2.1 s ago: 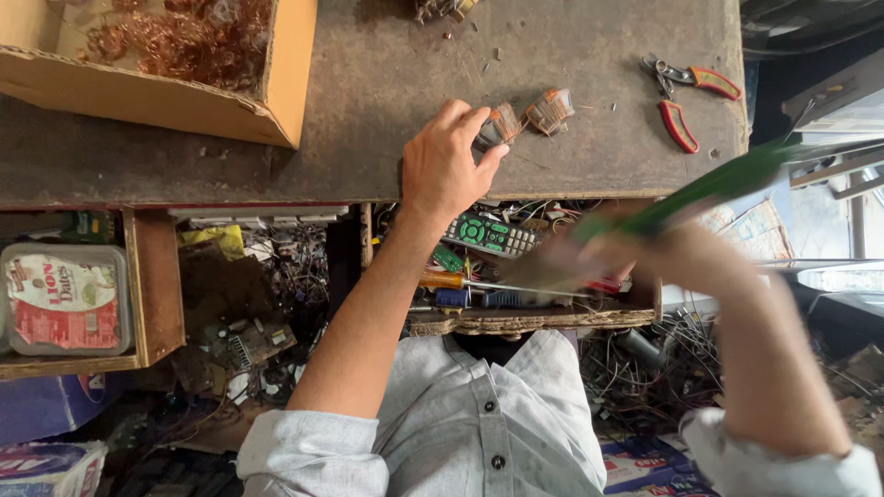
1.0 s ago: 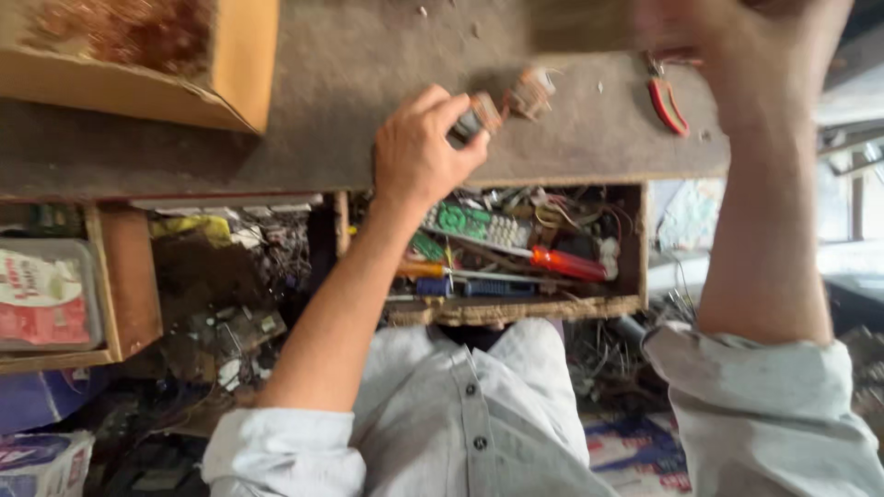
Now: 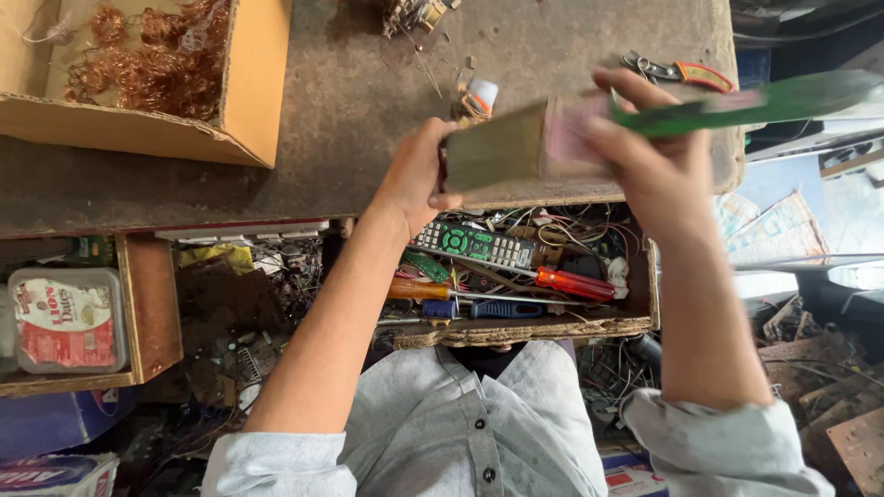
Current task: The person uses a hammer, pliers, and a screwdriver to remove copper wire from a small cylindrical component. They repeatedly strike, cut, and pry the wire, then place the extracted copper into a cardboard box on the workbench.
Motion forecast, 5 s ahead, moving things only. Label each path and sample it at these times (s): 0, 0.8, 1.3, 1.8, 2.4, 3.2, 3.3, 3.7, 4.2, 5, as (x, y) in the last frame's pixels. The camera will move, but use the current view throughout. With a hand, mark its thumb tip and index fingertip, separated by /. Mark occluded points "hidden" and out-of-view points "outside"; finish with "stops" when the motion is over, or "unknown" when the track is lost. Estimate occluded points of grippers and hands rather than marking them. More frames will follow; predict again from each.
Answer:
green-handled hammer: (608, 127) (806, 45) (730, 463) outside hidden hidden hidden hidden hidden hidden
copper-wound ferrite core component: (474, 105) (448, 135) hidden hidden (473, 175) (444, 159) (446, 171) (475, 181) (449, 165) (435, 187)
red-handled cutting pliers: (673, 75) (673, 75) (673, 75) (673, 75) (673, 75) (673, 75) (673, 75) (673, 75) (673, 75) (657, 191)
left hand: (450, 127)/(460, 148) (404, 113)/(392, 155) unknown
right hand: (613, 118)/(621, 73) (757, 67)/(840, 15) (760, 444)/(744, 432) outside outside (470, 140)/(486, 112) (489, 157)/(497, 141) (505, 210)/(510, 206) (590, 233)/(600, 207) (653, 205)/(666, 152)

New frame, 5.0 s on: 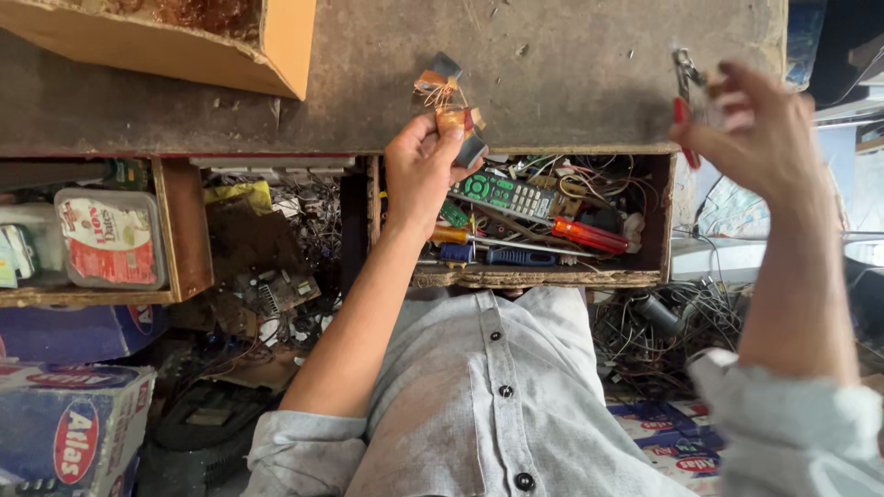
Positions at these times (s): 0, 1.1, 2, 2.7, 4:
copper-wound ferrite core component: (450, 108) (455, 112) (450, 117) (451, 132) (480, 123)
red-handled cutting pliers: (693, 97) (624, 100) (624, 100) (622, 100) (542, 196)
left hand: (457, 126)/(464, 116) (459, 118)/(476, 123) (451, 127)/(459, 123) (453, 149)/(460, 147) (484, 145)/(495, 129)
right hand: (685, 132)/(704, 77) (494, 148)/(484, 119) (626, 26)/(607, 44) (611, 171)/(662, 75) (533, 252)/(576, 159)

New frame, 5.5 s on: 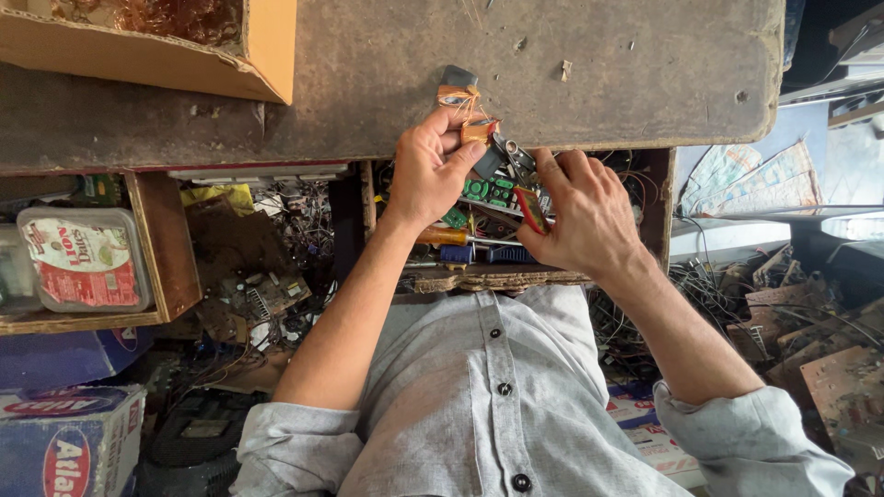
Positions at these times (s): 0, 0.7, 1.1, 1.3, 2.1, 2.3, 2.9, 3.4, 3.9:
copper-wound ferrite core component: (470, 117) (468, 108) (450, 95) (449, 84) (440, 82) (442, 86) (445, 92) stops
red-handled cutting pliers: (525, 177) (541, 177) (577, 183) (573, 183) (516, 116) (506, 104) (506, 119) (501, 114) (492, 127)
left hand: (481, 143)/(485, 122) (474, 128)/(482, 110) (425, 100)/(449, 108) (447, 104)/(452, 104) (406, 45)/(418, 43) (415, 49)/(429, 48) (424, 55)/(435, 54) (428, 53)/(440, 57) (427, 51)/(439, 61)
right hand: (529, 224)/(542, 147) (596, 207)/(514, 181) (569, 243)/(609, 140) (561, 244)/(594, 146) (529, 186)/(555, 72) (524, 175)/(541, 57) (533, 180)/(532, 69) (520, 173)/(518, 66) (508, 175)/(503, 92)

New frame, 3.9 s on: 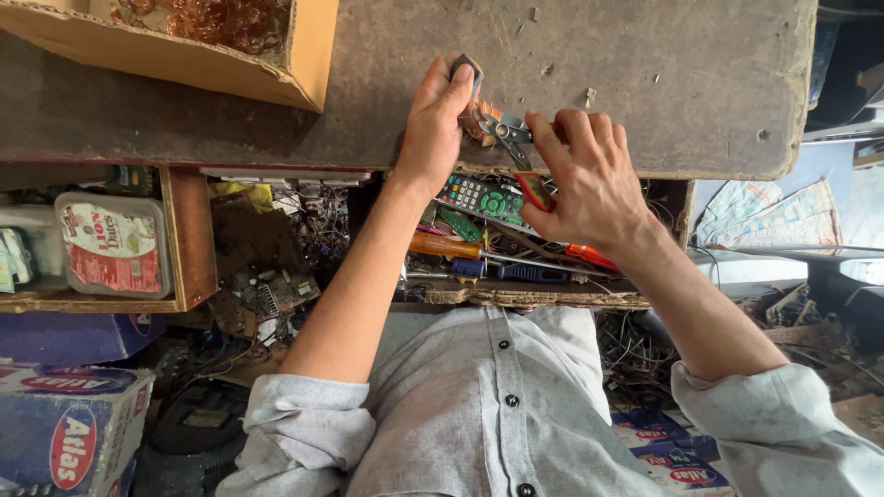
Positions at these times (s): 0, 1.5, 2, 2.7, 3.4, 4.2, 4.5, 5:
copper-wound ferrite core component: (478, 113) (475, 98) (487, 96) (488, 100) stops
red-handled cutting pliers: (521, 148) (610, 131) (542, 134) (539, 133) (528, 152) (538, 137) (538, 142) (530, 139)
left hand: (463, 70)/(473, 80) (443, 42)/(454, 49) (474, 53)/(488, 56) (481, 51)/(492, 60) (476, 56)/(484, 71) (482, 54)/(493, 59) stops
right hand: (533, 195)/(534, 114) (605, 201)/(665, 87) (550, 198)/(580, 88) (542, 193)/(570, 89) (531, 196)/(542, 124) (544, 192)/(575, 91) (537, 209)/(557, 100) (534, 191)/(547, 94)

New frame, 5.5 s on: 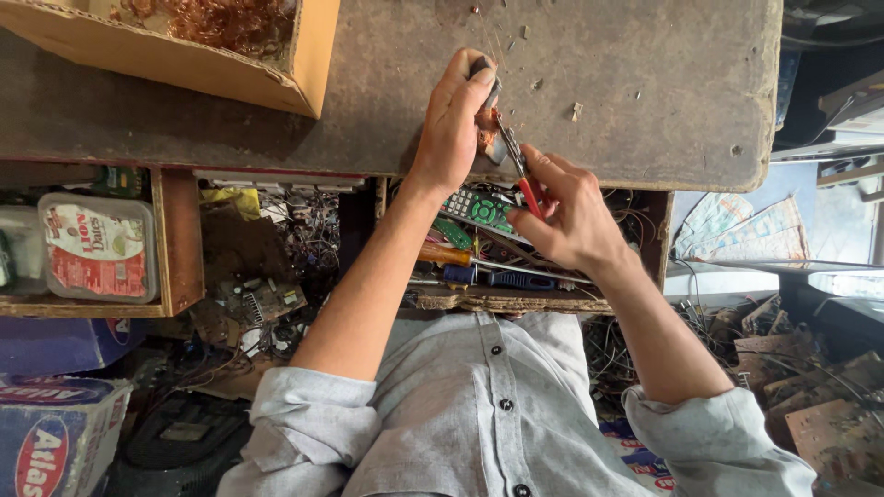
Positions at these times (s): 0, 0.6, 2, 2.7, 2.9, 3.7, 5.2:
copper-wound ferrite core component: (486, 119) (476, 108) (473, 105) (473, 71) (470, 76) (470, 76) (478, 100)
red-handled cutting pliers: (521, 167) (507, 170) (658, 75) (632, 122) (641, 124) (698, 151) (536, 150)
small red scrap: hidden hidden (633, 21) (587, 87) (589, 82) hidden (549, 55)
left hand: (484, 71)/(489, 86) (460, 76)/(462, 90) (458, 136)/(464, 91) (465, 93)/(456, 59) (567, 90)/(546, 64) (612, 57)/(586, 61) (480, 116)/(489, 104)
right hand: (522, 214)/(525, 145) (543, 197)/(474, 183) (642, 143)/(689, 44) (635, 168)/(664, 91) (637, 163)/(677, 99) (689, 203)/(750, 132) (531, 210)/(568, 119)

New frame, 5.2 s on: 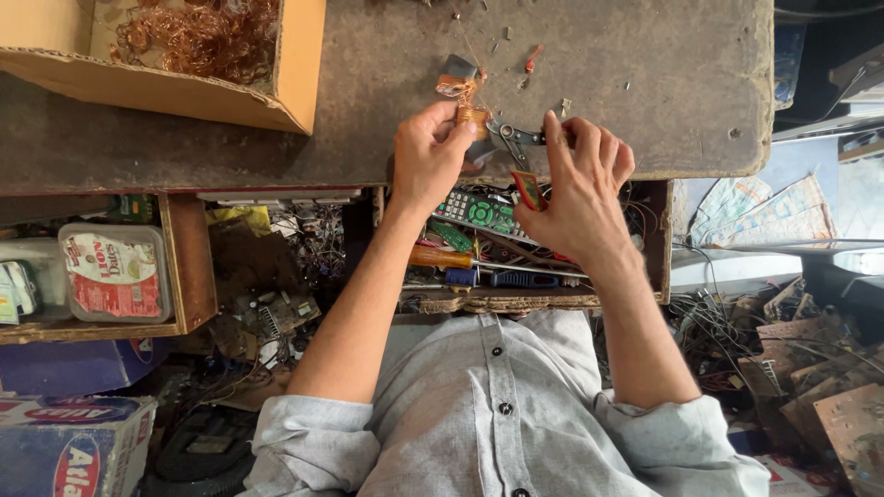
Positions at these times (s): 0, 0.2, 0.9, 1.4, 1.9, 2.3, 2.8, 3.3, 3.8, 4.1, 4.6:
copper-wound ferrite core component: (467, 106) (465, 104) (489, 105) (489, 105) (491, 106) (489, 108) (493, 107) (486, 89) (497, 93) (502, 97) (516, 94)
red-handled cutting pliers: (525, 152) (541, 163) (524, 145) (518, 145) (515, 146) (512, 155) (650, 96) (660, 90) stops
left hand: (469, 122)/(478, 110) (465, 119)/(466, 104) (468, 106)/(471, 107) (471, 110)/(470, 110) (467, 105)/(468, 110) (465, 103)/(464, 109) (467, 105)/(468, 111) (457, 97)/(461, 101) (475, 116)/(470, 97) (486, 120)/(481, 96) (490, 117)/(491, 89)
right hand: (527, 211)/(556, 119) (545, 216)/(575, 122) (542, 192)/(544, 91) (539, 183)/(529, 94) (548, 191)/(532, 106) (533, 200)/(539, 131) (639, 147)/(660, 74) (574, 156)/(576, 146) (507, 131)/(496, 132) (506, 119)/(488, 123) (508, 120)/(494, 126)

